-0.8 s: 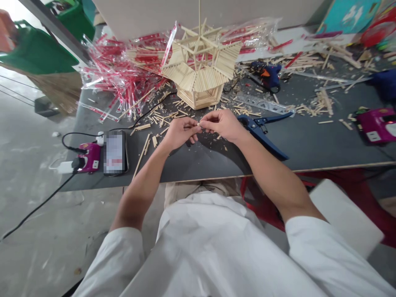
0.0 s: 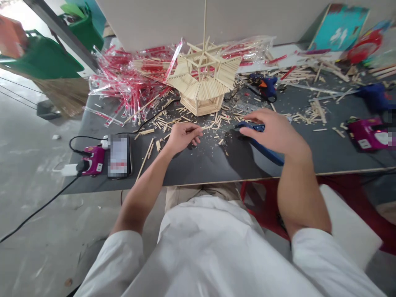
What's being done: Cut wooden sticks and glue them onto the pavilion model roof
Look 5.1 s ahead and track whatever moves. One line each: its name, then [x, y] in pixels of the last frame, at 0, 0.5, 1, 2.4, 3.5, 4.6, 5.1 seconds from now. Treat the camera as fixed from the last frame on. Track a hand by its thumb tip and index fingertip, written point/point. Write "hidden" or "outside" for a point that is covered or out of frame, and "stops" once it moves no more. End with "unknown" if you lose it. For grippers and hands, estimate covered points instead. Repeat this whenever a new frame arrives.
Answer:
blue cutting pliers: [255, 134] [262, 142] [227, 143] [215, 142] [218, 144] [254, 146] [254, 142]
thin wooden stick: [207, 128] [204, 124] [203, 120] [203, 127] hidden hidden hidden
left hand: [203, 130]/[202, 134] [201, 126]/[200, 130] [199, 124]/[199, 129] [201, 129]/[203, 129] [200, 134]/[204, 128] [202, 140]/[202, 141] [198, 145]/[200, 148]
right hand: [241, 129]/[243, 120] [260, 147]/[264, 128] [219, 142]/[227, 155] [211, 145]/[217, 155] [207, 146]/[216, 152] [245, 151]/[259, 133] [253, 119]/[252, 121]

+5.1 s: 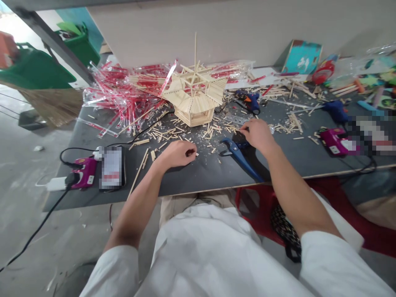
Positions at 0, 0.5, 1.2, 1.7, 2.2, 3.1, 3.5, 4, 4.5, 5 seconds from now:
thin wooden stick: [239, 130] [207, 130] [196, 139] [197, 137] [196, 138] [198, 141] stops
left hand: [192, 154]/[194, 157] [192, 141]/[194, 143] [194, 142]/[195, 142] [196, 140]/[195, 141] [196, 141]/[194, 143] [196, 142]/[196, 143] [197, 144]/[197, 144] [196, 145]/[197, 144] [197, 144]/[198, 145] [200, 143]/[198, 145]
right hand: [241, 129]/[241, 131] [209, 137]/[207, 138] [196, 141]/[196, 140] [196, 139]/[196, 138] [196, 140]/[196, 139] [198, 141]/[198, 142] stops

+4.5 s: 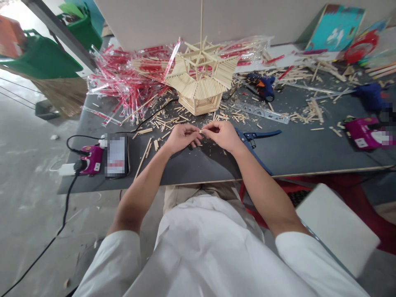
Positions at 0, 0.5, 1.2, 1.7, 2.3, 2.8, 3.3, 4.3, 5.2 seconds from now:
blue cutting pliers: [250, 140] [250, 140] [249, 140] [247, 142] [206, 137] [203, 134] [204, 134] [213, 132] [249, 141]
short wooden stick piece: [200, 131] [200, 131] [195, 124] [194, 120] [194, 121] hidden hidden [201, 125] [199, 140]
thin wooden stick: [202, 131] [202, 131] [201, 122] [200, 118] [198, 120] [198, 120] [197, 122] hidden hidden
left hand: [201, 134]/[202, 134] [204, 132]/[202, 135] [196, 123]/[195, 127] [194, 119]/[194, 123] [197, 121]/[197, 123] [196, 123]/[197, 125] [196, 123]/[197, 126] [198, 128]/[200, 130] [197, 139]/[200, 142]
right hand: [202, 131]/[202, 132] [202, 132]/[202, 132] [241, 147]/[250, 127] [248, 146]/[247, 146] [210, 133]/[210, 150] [206, 137]/[208, 149] [204, 137]/[209, 151] [211, 141]/[214, 148] [246, 148]/[263, 132]

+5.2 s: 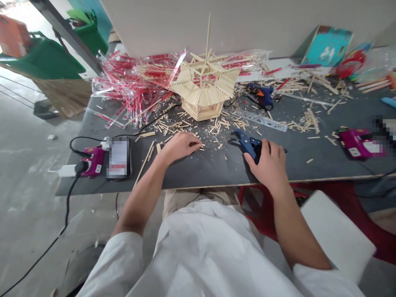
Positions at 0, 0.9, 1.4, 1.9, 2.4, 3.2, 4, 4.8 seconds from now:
short wooden stick piece: [202, 144] [203, 138] [201, 127] [201, 129] [202, 129] stops
thin wooden stick: hidden [215, 128] [207, 130] [205, 129] [206, 129] stops
left hand: [200, 144]/[202, 147] [201, 138]/[202, 140] [200, 130]/[199, 131] [201, 131]/[200, 131] [200, 131]/[200, 131] [204, 135]/[203, 131] stops
right hand: [247, 154]/[263, 139] [225, 131]/[219, 134] [208, 128]/[209, 126] [206, 130]/[208, 130] stops

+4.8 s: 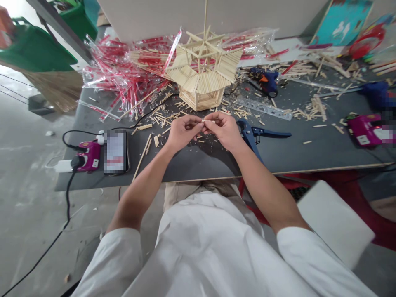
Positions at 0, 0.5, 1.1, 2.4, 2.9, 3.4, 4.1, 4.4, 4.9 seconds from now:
blue cutting pliers: [255, 135] [255, 135] [255, 135] [255, 135] [255, 135] [255, 135] [254, 138] [228, 136] [212, 135]
short wooden stick piece: [203, 121] [203, 122] [203, 123] [203, 123] [204, 124] [199, 120] [193, 115] stops
thin wooden stick: [207, 121] [207, 121] [207, 123] [206, 123] [207, 123] [204, 121] [198, 113] stops
left hand: [204, 125]/[202, 123] [203, 125]/[202, 124] [202, 125]/[201, 124] [202, 125]/[203, 124] [204, 126]/[203, 128] [198, 121]/[198, 124] [192, 114]/[191, 118] stops
right hand: [203, 122]/[205, 121] [203, 122]/[205, 122] [203, 123]/[205, 122] [203, 124]/[205, 123] [202, 125]/[204, 124] [209, 120]/[211, 115] [256, 146]/[265, 139] [229, 137]/[230, 152] [214, 135]/[215, 151]

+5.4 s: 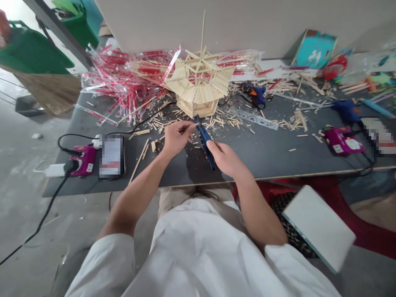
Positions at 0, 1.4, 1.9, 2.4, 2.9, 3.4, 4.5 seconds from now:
blue cutting pliers: [206, 140] [218, 139] [272, 133] [260, 140] [262, 141] stops
short wooden stick piece: [194, 125] [197, 130] [195, 141] [198, 142] [200, 139] [197, 131] [197, 133]
left hand: [196, 126]/[195, 129] [196, 132]/[196, 134] [193, 141]/[194, 144] [196, 142]/[197, 144] [197, 139]/[198, 142] [195, 133]/[196, 134] [195, 135]/[197, 137]
right hand: [207, 140]/[210, 156] [217, 148]/[219, 156] [266, 142]/[264, 150] [254, 148]/[272, 145] [255, 147]/[274, 138] [231, 138]/[229, 141] [220, 124]/[218, 124]

